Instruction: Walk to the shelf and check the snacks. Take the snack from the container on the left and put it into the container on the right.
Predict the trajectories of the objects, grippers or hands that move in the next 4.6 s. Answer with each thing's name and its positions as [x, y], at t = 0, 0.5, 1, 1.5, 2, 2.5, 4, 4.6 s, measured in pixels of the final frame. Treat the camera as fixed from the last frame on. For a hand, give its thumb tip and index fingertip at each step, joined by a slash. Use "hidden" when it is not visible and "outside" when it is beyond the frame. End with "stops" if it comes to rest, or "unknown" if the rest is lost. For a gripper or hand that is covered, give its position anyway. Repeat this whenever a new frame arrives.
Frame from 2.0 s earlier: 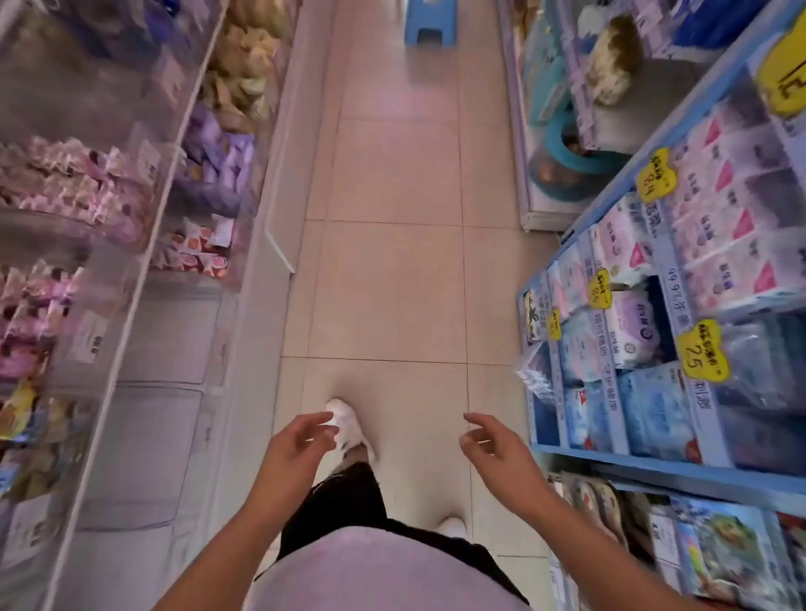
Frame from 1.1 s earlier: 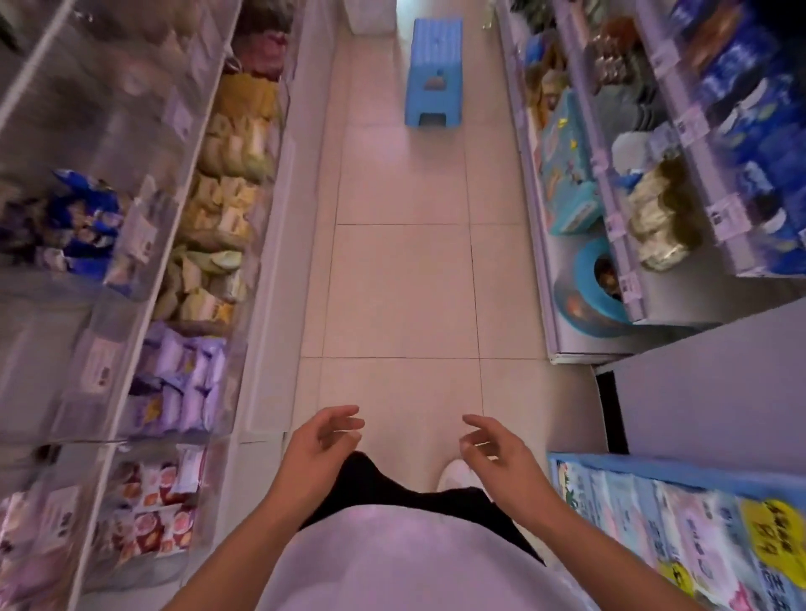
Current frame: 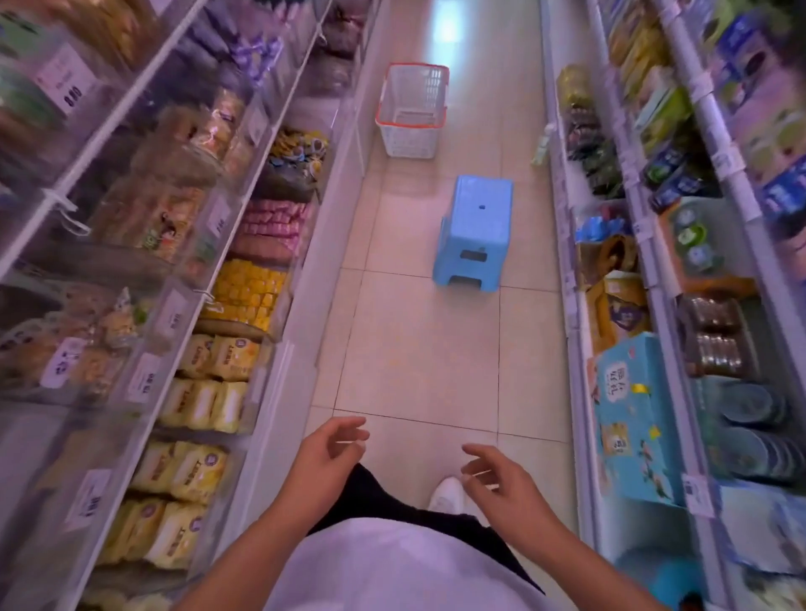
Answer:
bunch of blue snack cups: hidden hidden hidden hidden hidden hidden [314, 138] [323, 102]
left hand: [360, 445]/[366, 423] [364, 258]/[371, 241] [363, 152]/[367, 136] [339, 112]/[339, 96] [320, 112]/[310, 114] [306, 154]/[293, 152] [297, 153]/[298, 151] [307, 119]/[305, 110]
right hand: [466, 479]/[459, 451] [439, 267]/[437, 254] [435, 157]/[430, 147] [387, 89]/[380, 83] [342, 75]/[331, 81] [325, 135]/[314, 137] [302, 160]/[290, 159] [303, 112]/[299, 127]

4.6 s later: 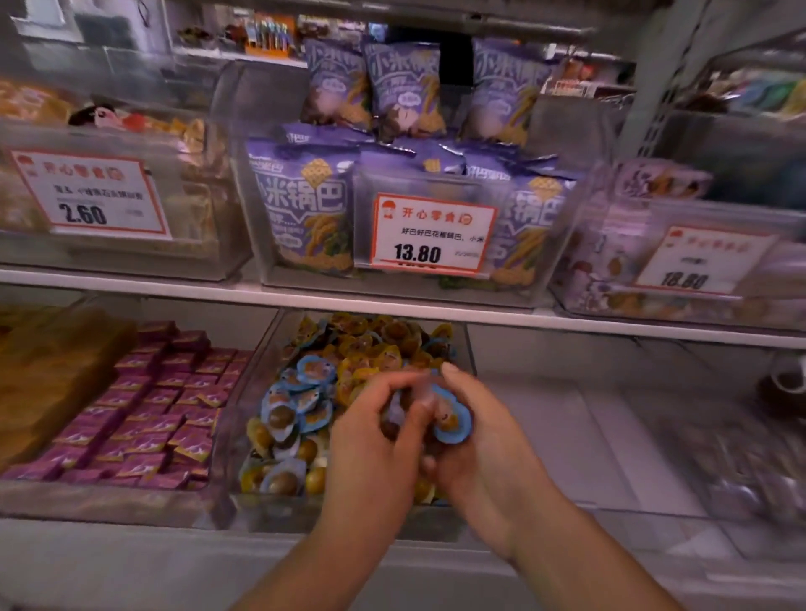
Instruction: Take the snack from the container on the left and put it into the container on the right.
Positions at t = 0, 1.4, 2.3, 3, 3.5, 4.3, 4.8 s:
bunch of blue snack cups: [441, 413] [515, 441] stops
bunch of blue snack cups: hidden hidden [319, 374] [401, 407] [516, 388] hidden hidden
left hand: [429, 395]/[437, 376] [315, 415]/[325, 387] [307, 365]/[317, 361] [406, 433]/[406, 354] [450, 417]/[421, 339] [330, 434]/[338, 391] [303, 441]/[317, 420]
right hand: [434, 375]/[397, 384] [417, 415]/[397, 378] [386, 417]/[380, 385] [404, 372]/[377, 382] [495, 382]/[491, 367] [448, 379]/[433, 358] [346, 412]/[351, 402]

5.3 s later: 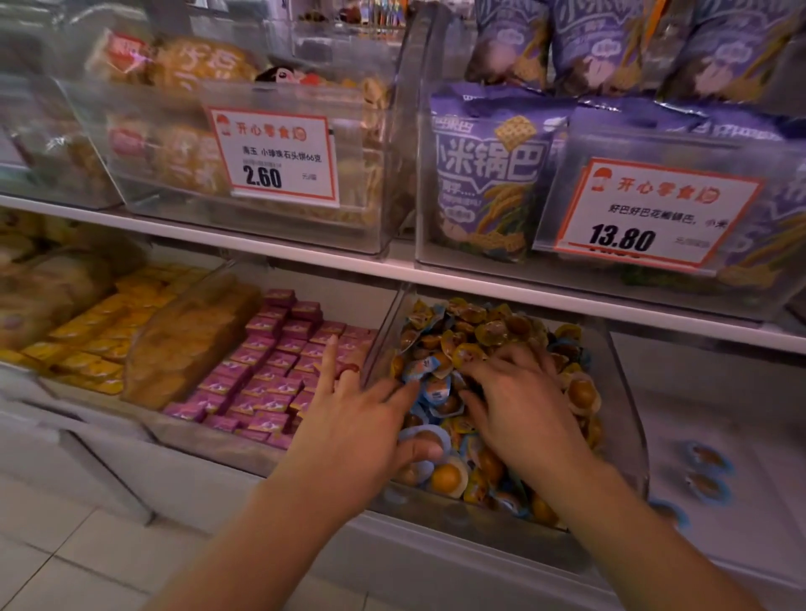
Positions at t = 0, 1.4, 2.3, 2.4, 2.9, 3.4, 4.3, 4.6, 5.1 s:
bunch of blue snack cups: hidden [543, 383] [669, 415] [704, 425] [707, 452] [711, 479] stops
bunch of blue snack cups: hidden hidden hidden hidden hidden hidden [473, 446] [469, 434] [495, 378]
blue snack cup: hidden hidden hidden hidden hidden hidden hidden [534, 409] [574, 379]
left hand: [444, 439]/[415, 376] [439, 415]/[452, 399] [621, 461]/[621, 379] [566, 438]/[575, 398] [453, 433]/[456, 419] [439, 416]/[454, 388] [498, 472]/[475, 414] [486, 451]/[465, 422] [503, 369]/[484, 362]
right hand: [464, 395]/[463, 375] [551, 363]/[527, 362] [649, 406]/[647, 380] [683, 413]/[677, 385] [664, 373]/[645, 360] [475, 465]/[467, 405] [514, 450]/[497, 399] [522, 414]/[511, 378] [557, 373]/[548, 340]

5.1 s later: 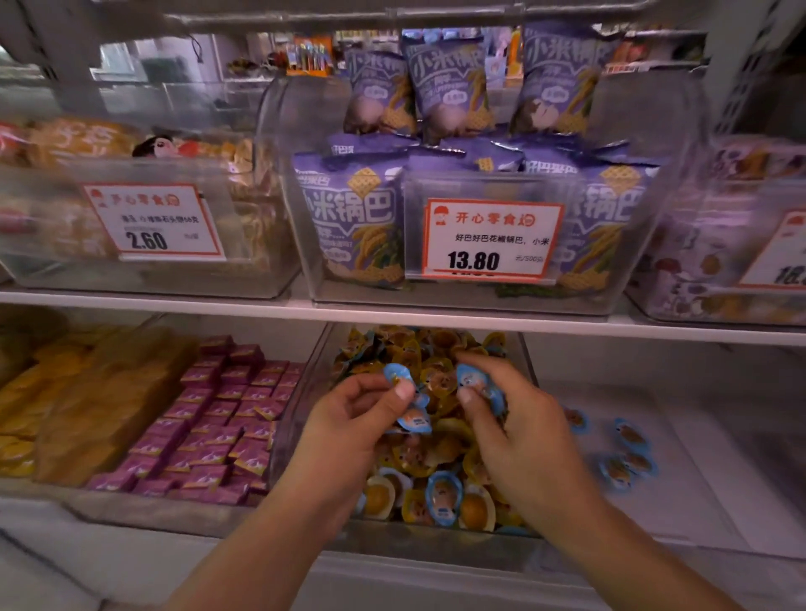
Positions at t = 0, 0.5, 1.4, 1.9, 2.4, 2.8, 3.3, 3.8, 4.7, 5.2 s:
bunch of blue snack cups: [407, 398] [507, 438] hidden hidden hidden hidden hidden hidden hidden hidden
blue snack cup: [479, 387] [520, 443] hidden hidden hidden hidden hidden hidden hidden hidden
blue snack cup: hidden hidden hidden hidden hidden [369, 354] [470, 370] [511, 409] [593, 420] hidden
left hand: [407, 389]/[400, 383] [544, 475]/[508, 366] [383, 403]/[372, 356] [399, 434]/[407, 392] [326, 446]/[347, 421] [305, 433]/[330, 415] [403, 430]/[395, 375] [423, 419]/[429, 409] [493, 503]/[489, 479] [412, 415]/[411, 402]
right hand: [463, 384]/[453, 354] [493, 403]/[467, 387] [542, 384]/[517, 372] [453, 394]/[441, 368] [332, 394]/[344, 345] [358, 377]/[355, 370] [435, 384]/[429, 349] [484, 391]/[472, 382] [592, 383]/[573, 384] [524, 400]/[508, 387]

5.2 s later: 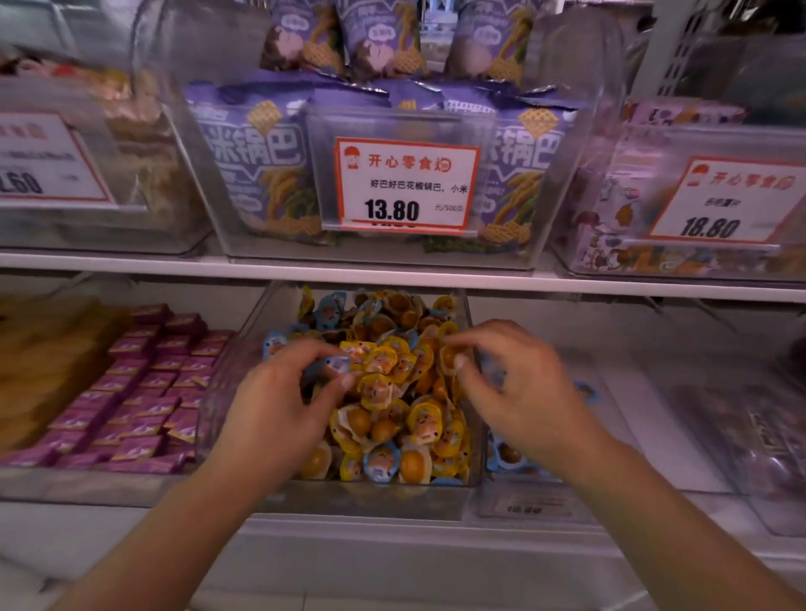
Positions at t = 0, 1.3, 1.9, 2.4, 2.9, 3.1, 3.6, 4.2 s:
bunch of blue snack cups: hidden [290, 444] [323, 378] [421, 388] [440, 416] [512, 358] hidden hidden
left hand: [348, 377]/[345, 363] [302, 448]/[300, 426] [310, 357]/[326, 363] [441, 416]/[416, 305] [482, 422]/[471, 304] [416, 379]/[423, 327] [242, 384]/[254, 352] [210, 381]/[210, 321]
right hand: [456, 358]/[443, 346] [354, 474]/[353, 436] [365, 385]/[387, 378] [401, 378]/[382, 373] [430, 380]/[409, 374] [511, 331]/[499, 324] [465, 313]/[446, 305] [243, 409]/[262, 353]

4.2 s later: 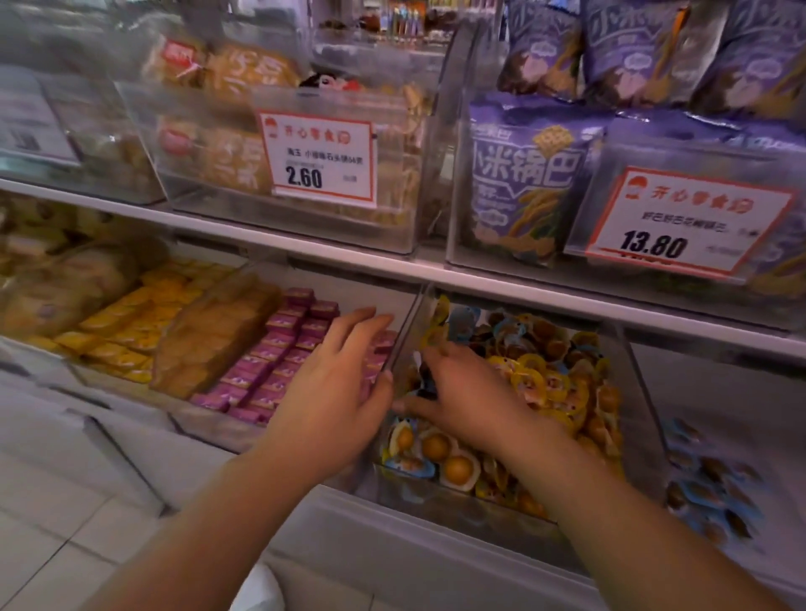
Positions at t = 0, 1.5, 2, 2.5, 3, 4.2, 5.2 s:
bunch of blue snack cups: hidden [593, 380] [630, 440] [699, 438] [682, 447] hidden hidden
bunch of blue snack cups: hidden hidden hidden [553, 416] [564, 437] [465, 351] [579, 431]
left hand: [389, 373]/[389, 317] [470, 334]/[489, 324] [577, 396]/[590, 378] [563, 424]/[544, 388] [550, 419]/[551, 421] [449, 326]/[469, 346] [583, 401]/[587, 334]
right hand: [391, 403]/[408, 354] [591, 355]/[564, 359] [604, 369]/[563, 376] [720, 411]/[693, 414] [715, 378]/[693, 373] [527, 327]/[538, 300] [571, 357]/[522, 356]

